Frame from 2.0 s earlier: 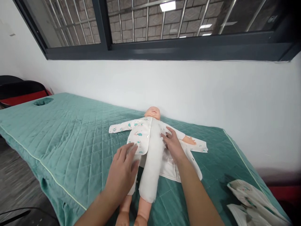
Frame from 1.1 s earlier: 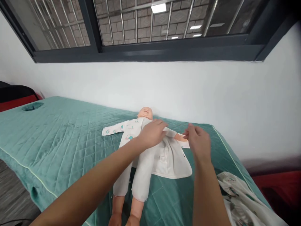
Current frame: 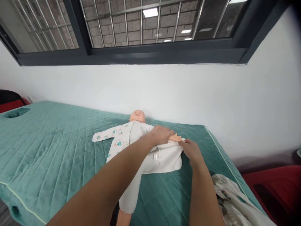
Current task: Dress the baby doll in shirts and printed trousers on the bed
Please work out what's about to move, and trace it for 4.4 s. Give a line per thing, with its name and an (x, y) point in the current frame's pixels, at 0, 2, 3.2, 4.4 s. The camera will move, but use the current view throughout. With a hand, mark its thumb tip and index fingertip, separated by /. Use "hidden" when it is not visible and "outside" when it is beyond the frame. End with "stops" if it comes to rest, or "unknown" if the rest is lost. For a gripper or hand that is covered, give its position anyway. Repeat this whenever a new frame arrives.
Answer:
baby doll: (133, 144) (132, 148) (124, 152) (124, 152)
white printed baby shirt: (140, 139) (136, 138) (123, 142) (126, 147)
left hand: (168, 138)/(171, 136) (149, 134)/(149, 134) (107, 149)/(111, 145) (101, 168)/(102, 167)
right hand: (180, 142)/(182, 146) (147, 133)/(152, 137) (128, 142)/(128, 131) (148, 177)/(147, 167)

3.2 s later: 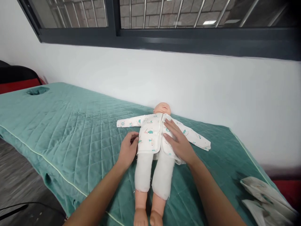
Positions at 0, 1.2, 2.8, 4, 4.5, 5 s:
white printed baby shirt: (158, 133) (161, 142) (165, 131) (165, 125) (168, 135) (168, 135)
white printed baby trousers: (268, 202) (268, 202) (268, 202) (268, 202) (268, 202) (234, 195)
left hand: (138, 138)/(141, 135) (134, 155)/(134, 154) (124, 116)/(124, 112) (152, 128)/(151, 130) (123, 143)/(123, 143) (138, 165)/(139, 162)
right hand: (165, 134)/(164, 123) (187, 171)/(182, 161) (217, 134)/(222, 129) (186, 143)/(185, 145) (219, 196)/(226, 185) unknown

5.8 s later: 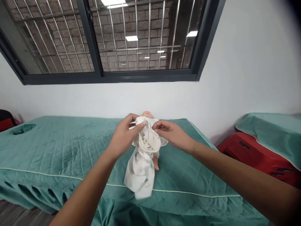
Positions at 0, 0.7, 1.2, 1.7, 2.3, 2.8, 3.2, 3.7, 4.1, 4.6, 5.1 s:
white printed baby trousers: (143, 157) (136, 138) (146, 150) (140, 149) (145, 156) (143, 156) (149, 153) (151, 165) (153, 169) (151, 170) (150, 160)
left hand: (146, 124)/(144, 124) (137, 108)/(133, 107) (143, 129)/(144, 126) (142, 133)/(146, 134) (144, 140)/(147, 139) (146, 136)/(149, 136) (147, 137)/(151, 136) (155, 155)/(157, 155) (155, 163)/(156, 164) (156, 161)/(156, 162) (157, 144)/(157, 145)
right hand: (154, 129)/(153, 130) (144, 138)/(142, 135) (155, 106)/(159, 106) (147, 118)/(142, 123) (144, 129)/(141, 130) (145, 144)/(141, 144) (153, 135)/(148, 139) (158, 154)/(154, 154) (156, 163)/(153, 161) (160, 160)/(158, 158) (163, 147)/(163, 148)

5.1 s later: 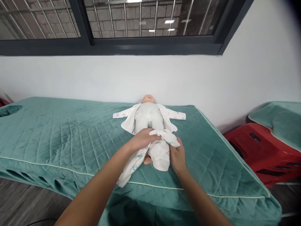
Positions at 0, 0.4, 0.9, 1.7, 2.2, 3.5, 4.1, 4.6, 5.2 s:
white printed baby trousers: (150, 149) (152, 142) (147, 142) (147, 139) (146, 142) (146, 140) (145, 140) (147, 139) (148, 140)
left hand: (162, 136)/(161, 137) (159, 126)/(159, 127) (148, 130)/(147, 126) (144, 131)/(146, 125) (140, 124)/(140, 124) (139, 126)/(143, 126) (139, 125)/(141, 125) (141, 129)/(144, 126) (139, 125)/(142, 125)
right hand: (168, 140)/(168, 140) (167, 130)/(166, 130) (161, 133)/(160, 127) (149, 122)/(149, 122) (146, 131)/(140, 125) (144, 124)/(141, 122) (142, 135)/(135, 128) (145, 126)/(140, 125) (145, 133)/(140, 132)

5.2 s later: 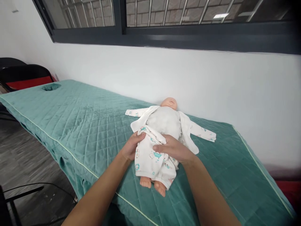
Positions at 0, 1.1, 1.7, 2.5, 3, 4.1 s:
white printed baby trousers: (154, 157) (148, 178) (151, 175) (149, 165) (151, 159) (156, 155)
left hand: (148, 134)/(152, 134) (136, 183)/(135, 176) (143, 174)/(142, 167) (136, 149)/(138, 150) (141, 136)/(141, 138) (166, 143)/(161, 139)
right hand: (152, 147)/(146, 143) (148, 165)/(154, 162) (146, 163)/(154, 159) (152, 150)/(156, 150) (156, 142)/(158, 144) (161, 142)/(160, 144)

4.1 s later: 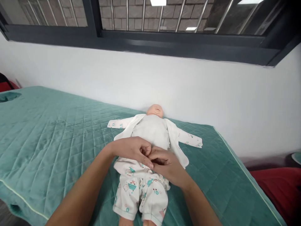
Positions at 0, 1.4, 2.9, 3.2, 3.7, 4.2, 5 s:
white printed baby trousers: (142, 183) (145, 175) (148, 172) (147, 172) (147, 173) (145, 174) (147, 169)
left hand: (153, 167)/(147, 160) (134, 139)/(131, 142) (136, 145)/(140, 140) (138, 141)/(141, 137) (135, 140)/(134, 141) (134, 133)/(134, 132) (143, 124)/(137, 127)
right hand: (148, 163)/(146, 165) (166, 143)/(168, 144) (164, 151)/(163, 140) (163, 151)/(161, 140) (166, 149)/(165, 147) (170, 141)/(170, 141) (162, 132)/(167, 136)

